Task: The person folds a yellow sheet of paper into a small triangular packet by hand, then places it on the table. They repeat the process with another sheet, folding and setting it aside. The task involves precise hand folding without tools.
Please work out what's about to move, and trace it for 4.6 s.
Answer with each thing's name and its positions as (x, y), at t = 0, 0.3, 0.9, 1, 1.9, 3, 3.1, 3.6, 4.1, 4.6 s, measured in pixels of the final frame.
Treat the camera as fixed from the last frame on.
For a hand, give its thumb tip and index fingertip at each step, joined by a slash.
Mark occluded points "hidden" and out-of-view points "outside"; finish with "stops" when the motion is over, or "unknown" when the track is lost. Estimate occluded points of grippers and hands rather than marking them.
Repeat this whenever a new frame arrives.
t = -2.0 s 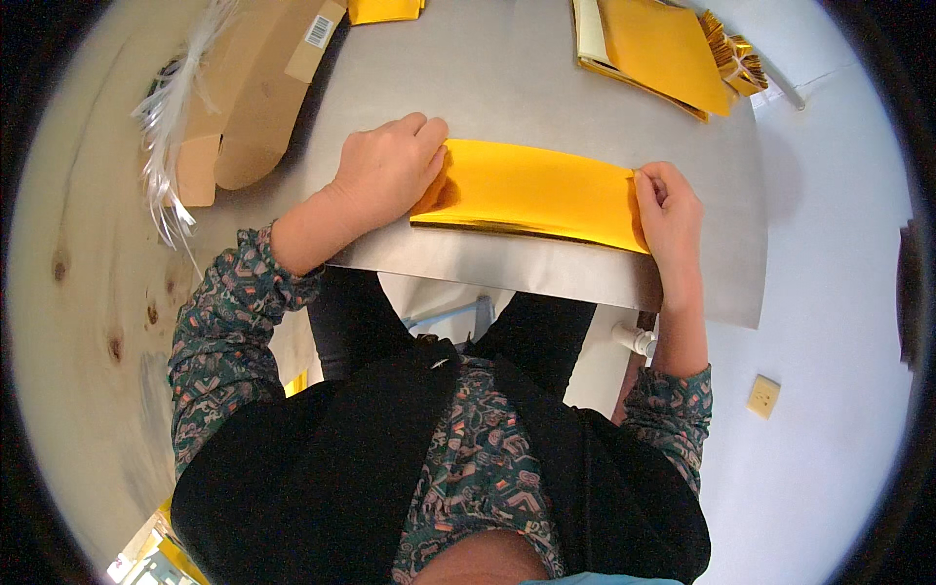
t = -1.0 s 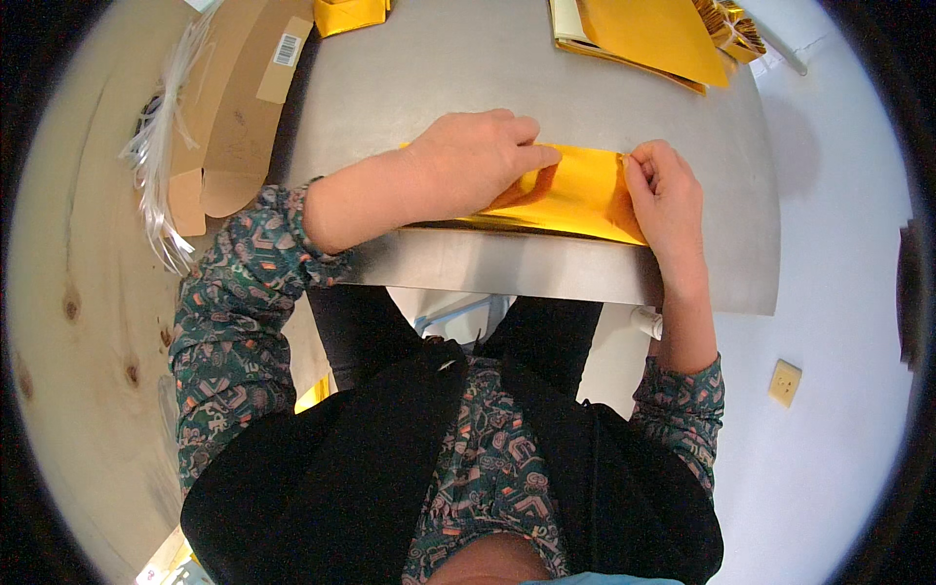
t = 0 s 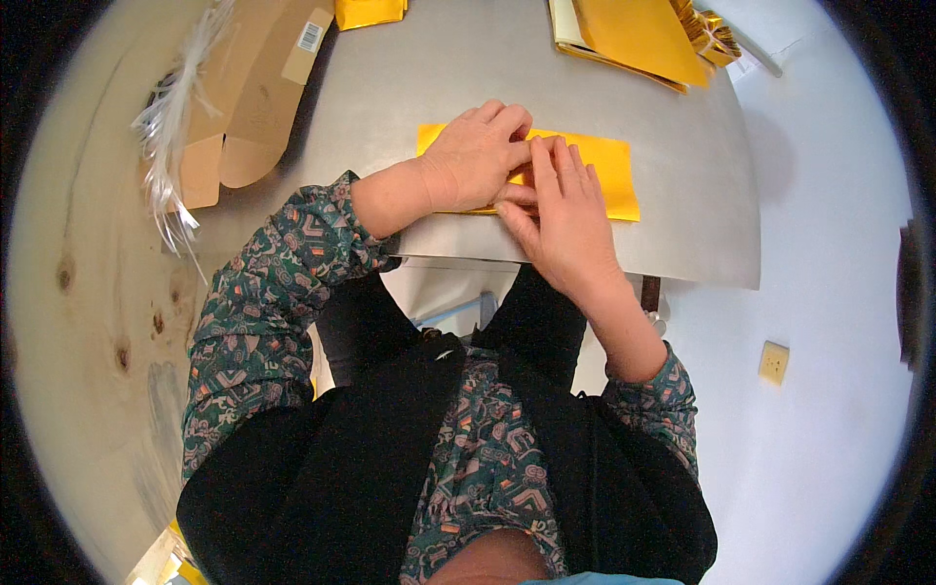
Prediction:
yellow-gold foil paper sheet: (526, 173) (525, 170) (525, 172) (524, 171) (503, 158) (517, 158) (522, 159) (504, 177) (505, 186) (515, 199)
left hand: (531, 189)/(536, 144) (530, 201)/(546, 135) (527, 206)/(542, 137) (527, 205)/(542, 137) (518, 264)/(526, 206) (497, 218)/(518, 180) (500, 213)/(524, 175) (422, 222)/(442, 171) (421, 233)/(439, 176) (468, 241)/(493, 195)
right hand: (500, 201)/(540, 138) (508, 233)/(550, 168) (559, 161)/(559, 118) (552, 170)/(553, 124) (560, 172)/(555, 126) (570, 177)/(566, 127) (570, 178)/(566, 127) (577, 198)/(572, 140) (581, 204)/(574, 144) (571, 212)/(567, 153)

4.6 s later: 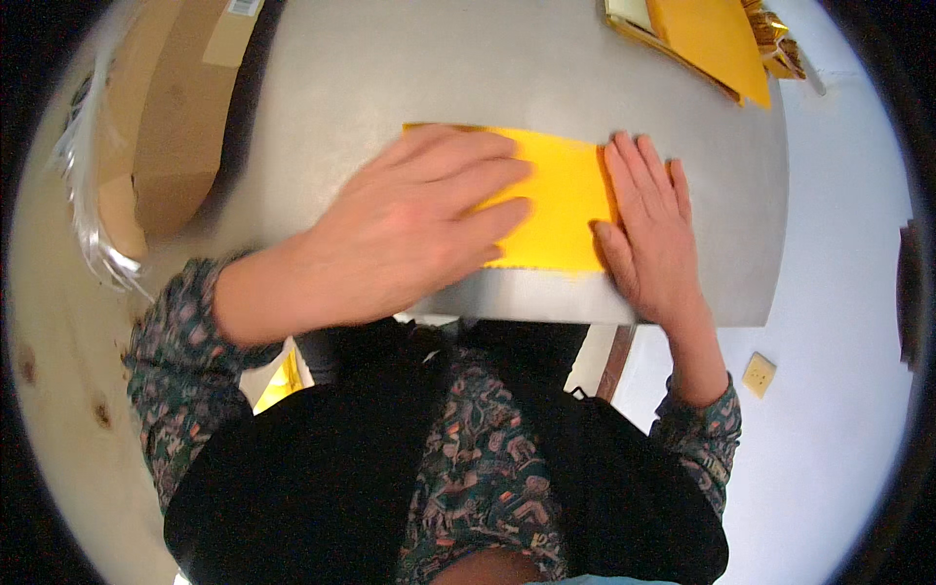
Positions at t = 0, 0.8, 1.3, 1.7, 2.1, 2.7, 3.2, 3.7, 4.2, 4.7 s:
yellow-gold foil paper sheet: (541, 200) (531, 151) (544, 170) (544, 181) (545, 173) (533, 167) (535, 199) (533, 155) (541, 172) (528, 188)
left hand: (481, 256)/(522, 204) (383, 251)/(390, 218) (535, 204)/(570, 137) (539, 220)/(568, 142) (539, 212)/(566, 137) (452, 235)/(494, 180) (411, 156)/(422, 135) (440, 131)/(459, 105) (415, 192)/(450, 132) (388, 217)/(440, 155)
right hand: (600, 216)/(608, 144) (601, 177)/(610, 112) (577, 181)/(596, 117) (587, 227)/(625, 156) (554, 281)/(586, 212) (606, 263)/(629, 223) (696, 205)/(694, 192) (644, 132)/(647, 114) (653, 150)/(660, 126) (642, 163)/(652, 136)

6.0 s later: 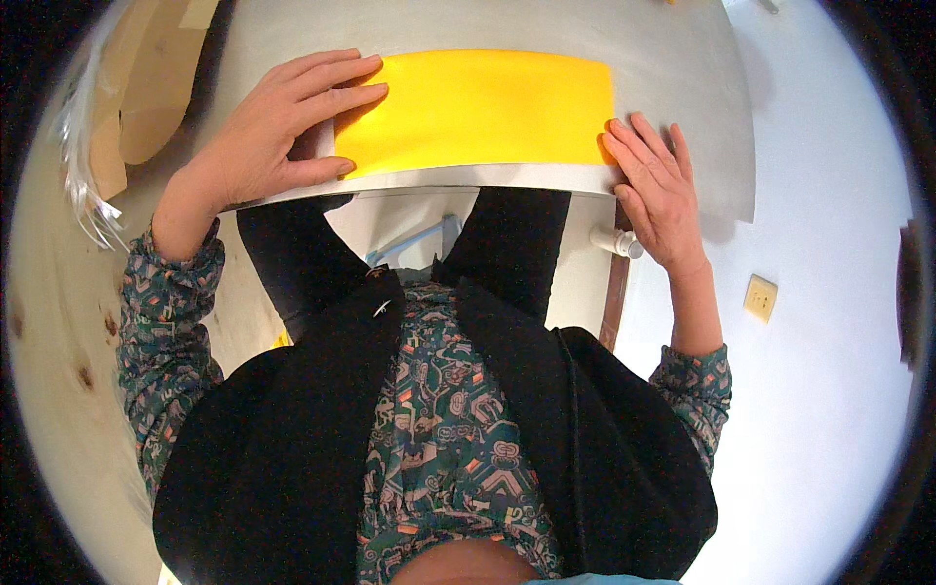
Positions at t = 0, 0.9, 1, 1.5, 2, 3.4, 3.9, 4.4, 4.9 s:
yellow-gold foil paper sheet: (480, 108) (491, 107) (493, 107) (506, 99) (527, 101) (519, 103) (521, 94) (515, 95) (510, 99)
left hand: (333, 152)/(376, 88) (359, 148)/(397, 82) (362, 147)/(401, 80) (401, 172)/(415, 100) (428, 203)/(417, 130) (405, 164)/(404, 139) (413, 130)/(398, 119) (461, 234)/(467, 156) (449, 241)/(453, 154)
right hand: (612, 181)/(603, 134) (632, 175)/(617, 132) (633, 172)/(618, 129) (633, 153)/(636, 106) (497, 175)/(496, 159) (497, 171)/(503, 157) (504, 119)/(521, 125) (507, 125)/(527, 133) (513, 123)/(531, 131)

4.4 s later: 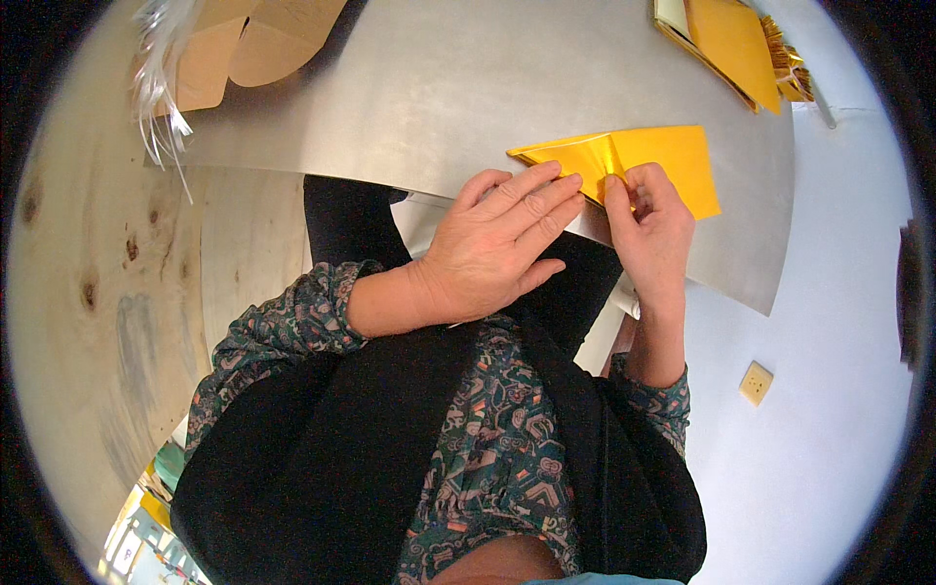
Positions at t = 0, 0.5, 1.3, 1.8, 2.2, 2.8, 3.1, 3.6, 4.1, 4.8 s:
left hand: (547, 266)/(582, 201) (534, 268)/(571, 195) (532, 275)/(571, 195) (530, 275)/(569, 194) unknown
right hand: (613, 182)/(627, 195) (618, 182)/(630, 194) (621, 183)/(631, 196) (616, 181)/(629, 194) (613, 179)/(627, 192) (608, 172)/(624, 175) (551, 218)/(574, 167) (585, 254)/(617, 205) (587, 246)/(619, 199) (607, 239)/(620, 199)

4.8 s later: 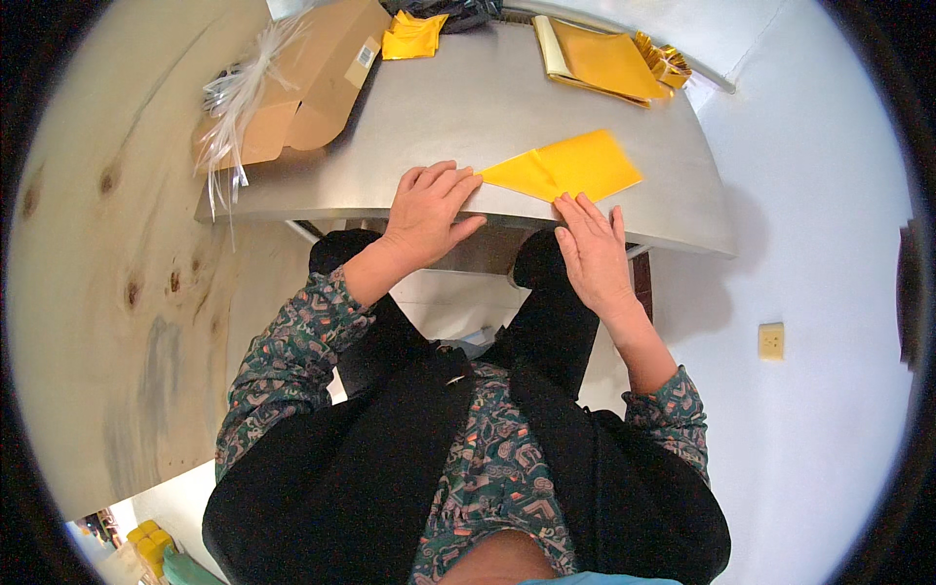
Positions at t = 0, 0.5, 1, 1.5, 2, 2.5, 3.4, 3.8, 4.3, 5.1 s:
yellow-gold foil paper sheet: (567, 168) (536, 141) (496, 121) (506, 141) (530, 165) (530, 177) (528, 160) stops
left hand: (475, 220)/(477, 177) (501, 264)/(519, 234) (596, 300)/(596, 290) (488, 167)/(480, 149) (519, 209)/(518, 185) (483, 223)/(482, 184) (480, 226)/(483, 182) (476, 239)/(477, 192) (474, 232)/(478, 189) (471, 240)/(481, 191)
right hand: (559, 231)/(560, 203) (539, 174)/(556, 185) (503, 157)/(525, 159) (549, 161)/(554, 160) (547, 184)/(546, 155) (552, 231)/(542, 176) (552, 179)/(560, 179) (546, 178)/(555, 176) (547, 174)/(556, 176) (555, 175)/(564, 178)

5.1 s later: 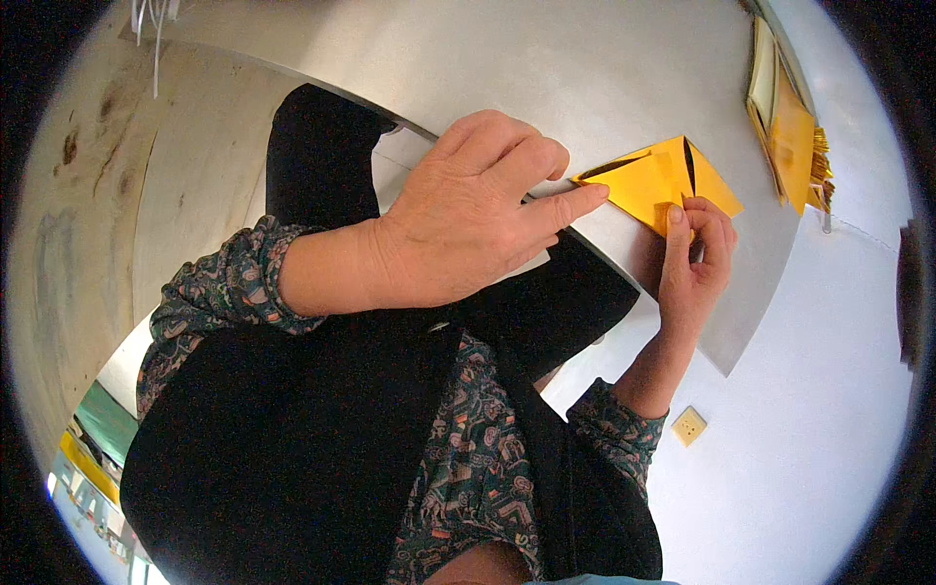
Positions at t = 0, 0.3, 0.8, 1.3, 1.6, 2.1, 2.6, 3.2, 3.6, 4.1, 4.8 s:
left hand: (532, 230)/(600, 194) (535, 228)/(598, 195) (527, 237)/(597, 195) (522, 234)/(585, 192) (514, 235)/(582, 191) (510, 233)/(580, 189) (513, 226)/(575, 186) (514, 203)/(587, 178) (542, 188)/(587, 180) (569, 158)/(582, 151) (565, 134)/(629, 139)
right hand: (672, 209)/(677, 220) (675, 211)/(679, 223) (674, 214)/(677, 225) (663, 214)/(674, 223) (662, 213)/(674, 223) (660, 206)/(674, 221) (656, 201)/(672, 219) (661, 189)/(679, 199) (660, 179)/(673, 185) (656, 175)/(670, 180) (585, 217)/(623, 186)

